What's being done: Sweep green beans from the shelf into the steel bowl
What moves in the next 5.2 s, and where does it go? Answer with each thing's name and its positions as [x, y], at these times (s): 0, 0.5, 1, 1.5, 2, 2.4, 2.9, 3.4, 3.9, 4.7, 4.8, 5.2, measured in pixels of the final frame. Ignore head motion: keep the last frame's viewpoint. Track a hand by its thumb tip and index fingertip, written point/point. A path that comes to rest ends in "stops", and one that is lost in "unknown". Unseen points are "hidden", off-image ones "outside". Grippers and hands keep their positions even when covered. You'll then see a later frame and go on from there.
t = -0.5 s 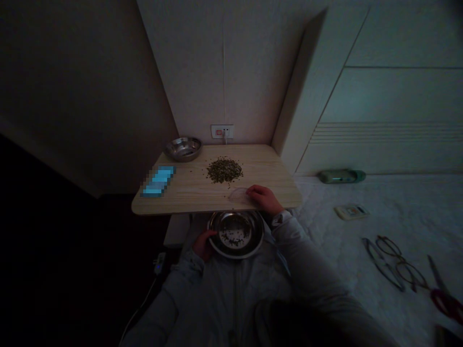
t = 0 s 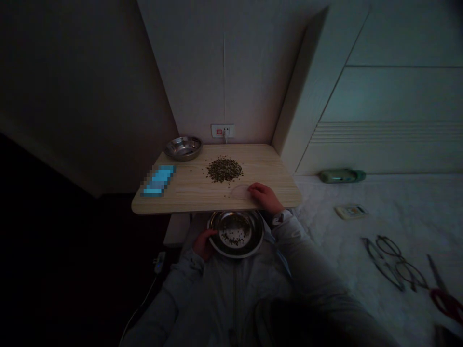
clear plastic scraper: [241, 193] [239, 194] [242, 197] [242, 197] [239, 190] [230, 189] [229, 194] [232, 201] [230, 191] [240, 179] [240, 178] [237, 181]
right hand: [251, 192]/[247, 193] [249, 194]/[247, 195] [250, 195]/[248, 198] [251, 193]/[249, 197] [249, 190]/[246, 192] [239, 187]/[235, 188] [239, 191]/[235, 192] [241, 195]/[239, 199] [242, 190]/[238, 191] [248, 177]/[244, 178] [249, 177]/[245, 177] [246, 180]/[242, 180]

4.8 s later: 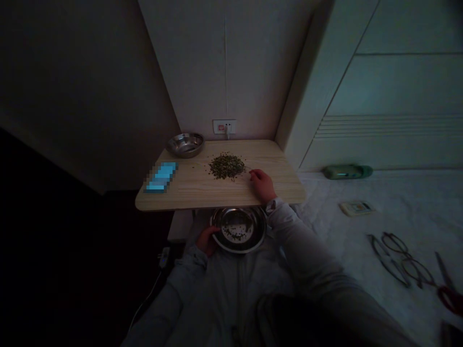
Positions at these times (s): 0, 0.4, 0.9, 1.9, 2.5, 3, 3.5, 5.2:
large steel bowl: [238, 228] [238, 228] [238, 228] [233, 229] [216, 229] [221, 230] [230, 230] [229, 230]
clear plastic scraper: [242, 174] [240, 178] [242, 177] [234, 182] [214, 194] [241, 178] [236, 184] [235, 199]
left hand: [221, 229]/[224, 222] [221, 229]/[222, 224] [222, 228]/[222, 225] [217, 229]/[219, 225] [202, 236]/[199, 233] [206, 236]/[203, 234] [214, 233]/[215, 229] [213, 232]/[213, 230]
right hand: [252, 174]/[248, 174] [249, 177]/[245, 177] [250, 175]/[246, 176] [244, 180]/[240, 181] [223, 191]/[218, 191] [247, 177]/[243, 177] [245, 181]/[243, 183] [242, 194]/[240, 197]

